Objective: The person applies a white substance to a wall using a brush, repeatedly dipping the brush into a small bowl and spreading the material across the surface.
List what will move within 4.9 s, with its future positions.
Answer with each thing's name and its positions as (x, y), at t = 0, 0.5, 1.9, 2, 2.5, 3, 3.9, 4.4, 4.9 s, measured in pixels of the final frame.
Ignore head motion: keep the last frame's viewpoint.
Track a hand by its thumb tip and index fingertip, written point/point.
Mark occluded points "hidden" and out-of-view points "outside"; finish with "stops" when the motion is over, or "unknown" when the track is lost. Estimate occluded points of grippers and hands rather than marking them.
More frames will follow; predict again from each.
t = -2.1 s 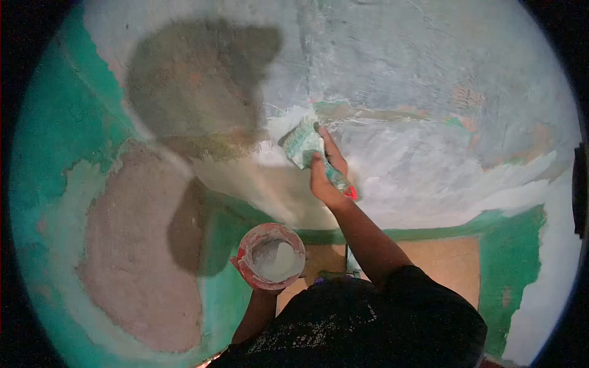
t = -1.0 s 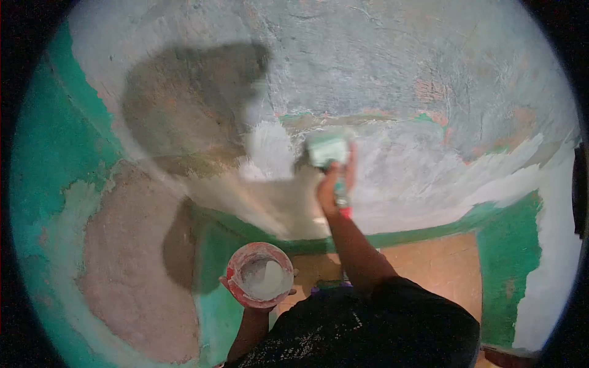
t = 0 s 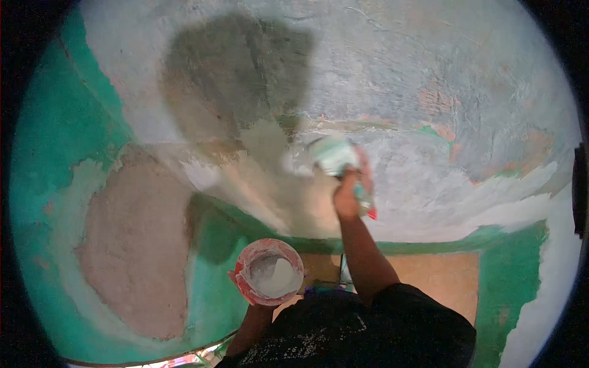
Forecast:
green paintbrush with red tip: (348, 172) (341, 181) (326, 182) (325, 175) (320, 176) (310, 179) (300, 167) (304, 182) (280, 237)
small red paint bowl: (269, 271) (275, 273) (257, 235) (261, 238) (260, 237) (254, 239) (244, 241) (250, 236) (289, 240)
left hand: (230, 273)/(265, 251) (230, 275)/(273, 247) (220, 224)/(265, 213) stops
right hand: (349, 164)/(356, 144) (337, 177)/(349, 150) (322, 181)/(318, 165) (320, 175)/(314, 158) (314, 180)/(306, 163) (305, 180)/(298, 165) (299, 164)/(294, 144) (297, 191)/(296, 175) (291, 247)/(279, 236)

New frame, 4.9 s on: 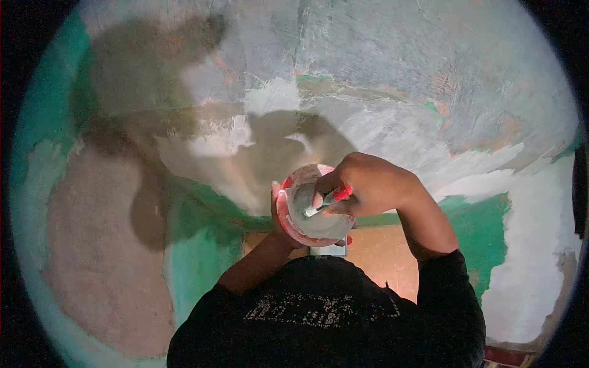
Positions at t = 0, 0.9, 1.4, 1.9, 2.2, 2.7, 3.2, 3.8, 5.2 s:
green paintbrush with red tip: (324, 202) (310, 207) (317, 217) (325, 228) (324, 224) (350, 188) (347, 191) (359, 159) (325, 151)
small red paint bowl: (314, 206) (301, 216) (297, 220) (301, 221) (303, 222) (296, 227) (285, 223) (254, 233) (256, 234)
left hand: (269, 180)/(328, 177) (255, 189)/(311, 185) (247, 197)/(298, 186) (252, 197)/(309, 191) (255, 197)/(314, 192) (247, 204)/(297, 195) (241, 210)/(290, 195) (212, 236)/(254, 206) (210, 231)/(253, 207)
right hand: (337, 211)/(323, 202) (321, 218)/(312, 210) (326, 228)/(312, 221) (326, 239)/(319, 232) (326, 231)/(320, 229) (351, 190)/(351, 183) (362, 179)/(345, 176) (352, 156)/(362, 132) (322, 149)/(323, 130)

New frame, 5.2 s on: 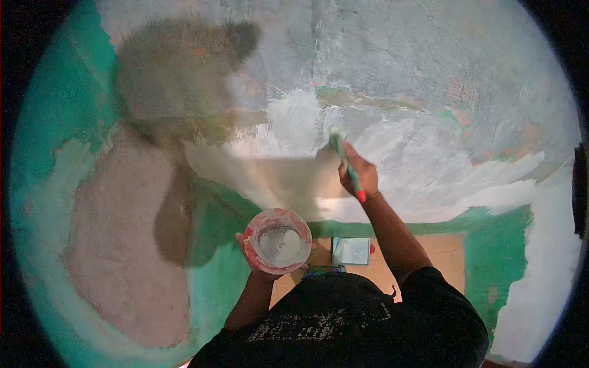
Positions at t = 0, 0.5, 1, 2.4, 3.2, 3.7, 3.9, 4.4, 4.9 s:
green paintbrush with red tip: (347, 164) (351, 169) (355, 155) (344, 139) (333, 136) (387, 139) (405, 140) (315, 139) (407, 138)
small red paint bowl: (278, 241) (281, 243) (280, 243) (273, 243) (274, 238) (274, 235) (272, 238) (273, 238) (291, 229)
left hand: (234, 236)/(277, 216) (239, 237)/(285, 219) (232, 235)/(279, 216) (231, 240)/(269, 216) (231, 231)/(271, 212) (230, 231)/(271, 212) (234, 227)/(275, 217) (234, 230)/(272, 215) (249, 219)/(290, 200)
right hand: (344, 162)/(344, 143) (347, 165)/(347, 147) (352, 153)/(353, 134) (338, 132)/(340, 116) (335, 136)/(324, 110) (393, 144)/(375, 113) (407, 137)/(398, 111) (319, 149)/(296, 119) (408, 147)/(397, 113)

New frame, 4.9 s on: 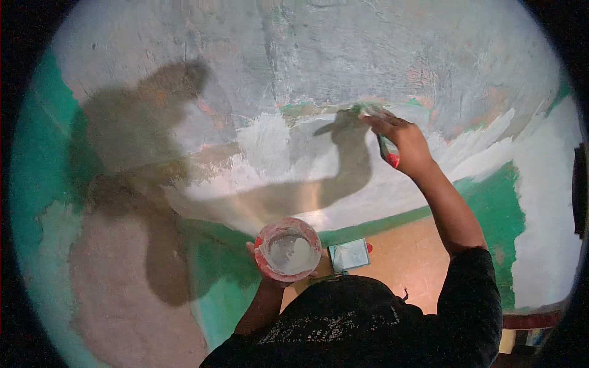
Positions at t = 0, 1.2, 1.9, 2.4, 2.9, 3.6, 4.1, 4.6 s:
green paintbrush with red tip: (378, 135) (384, 180) (396, 176) (389, 185) (378, 205) (412, 195) (372, 226) (371, 250)
small red paint bowl: (287, 249) (321, 239) (345, 237) (361, 234) (343, 240) (361, 235) (349, 231) (345, 233)
left hand: (244, 250)/(279, 222) (274, 234)/(329, 214) (306, 233)/(339, 209) (315, 237)/(361, 206) (303, 239)/(336, 213) (306, 228)/(358, 205) (303, 223)/(358, 208) (290, 221)/(343, 202)
right hand: (381, 144)/(363, 114) (380, 178)/(382, 163) (391, 177)/(392, 161) (385, 185)/(386, 172) (374, 201)/(372, 196) (407, 205)/(406, 200) (378, 235)/(361, 216) (376, 257)/(351, 257)

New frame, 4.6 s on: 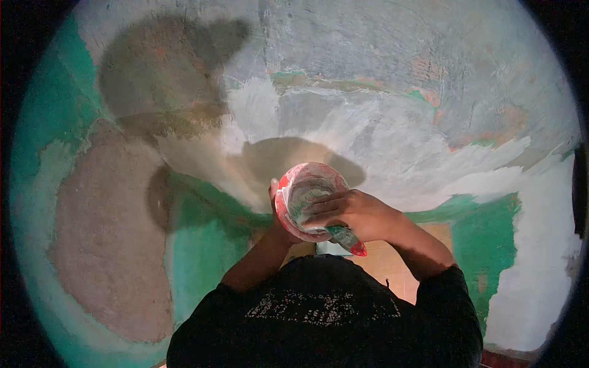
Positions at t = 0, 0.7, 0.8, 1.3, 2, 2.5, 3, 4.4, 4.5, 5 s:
green paintbrush with red tip: (329, 224) (328, 227) (337, 220) (349, 195) (329, 208) (321, 212) (343, 180) (402, 137) (405, 134) (340, 122)
small red paint bowl: (312, 201) (308, 207) (307, 207) (306, 213) (305, 209) (302, 209) (304, 207) (271, 199) (268, 199) (263, 200)
left hand: (263, 178)/(316, 171) (262, 180)/(320, 175) (261, 180)/(323, 177) (260, 180)/(333, 182) (262, 181)/(326, 188) (258, 179)/(323, 187) (271, 175)/(331, 189) (228, 183)/(291, 176) (226, 184)/(289, 177) (223, 186)/(283, 175)
right hand: (334, 232)/(307, 224) (332, 235)/(308, 222) (336, 231)/(316, 218) (337, 210)/(326, 194) (331, 223)/(315, 211) (326, 228)/(309, 218) (334, 201)/(321, 183) (408, 128)/(409, 128) (408, 124)/(411, 125) (337, 110)/(341, 109)

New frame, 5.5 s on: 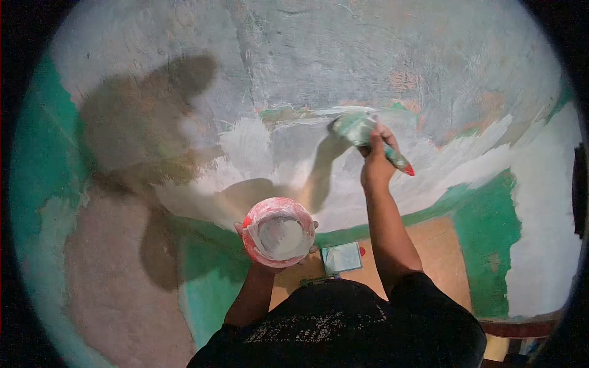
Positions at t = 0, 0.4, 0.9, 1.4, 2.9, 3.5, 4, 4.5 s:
green paintbrush with red tip: (372, 142) (373, 146) (322, 152) (413, 150) (294, 153) (283, 163) (314, 152) (260, 156)
small red paint bowl: (278, 232) (273, 234) (276, 237) (272, 238) (245, 250) (252, 248) (241, 251) (243, 250)
left hand: (236, 222)/(295, 208) (233, 227)/(289, 213) (232, 230)/(290, 213) (228, 233)/(282, 215) (206, 249)/(242, 227) (217, 241)/(245, 224) (209, 250)/(243, 228) (212, 251)/(240, 230)
right hand: (374, 132)/(375, 126) (375, 135)/(378, 124) (320, 144)/(316, 134) (420, 143)/(419, 133) (291, 141)/(303, 118) (278, 158)/(274, 139) (307, 146)/(317, 122) (255, 146)/(261, 123)

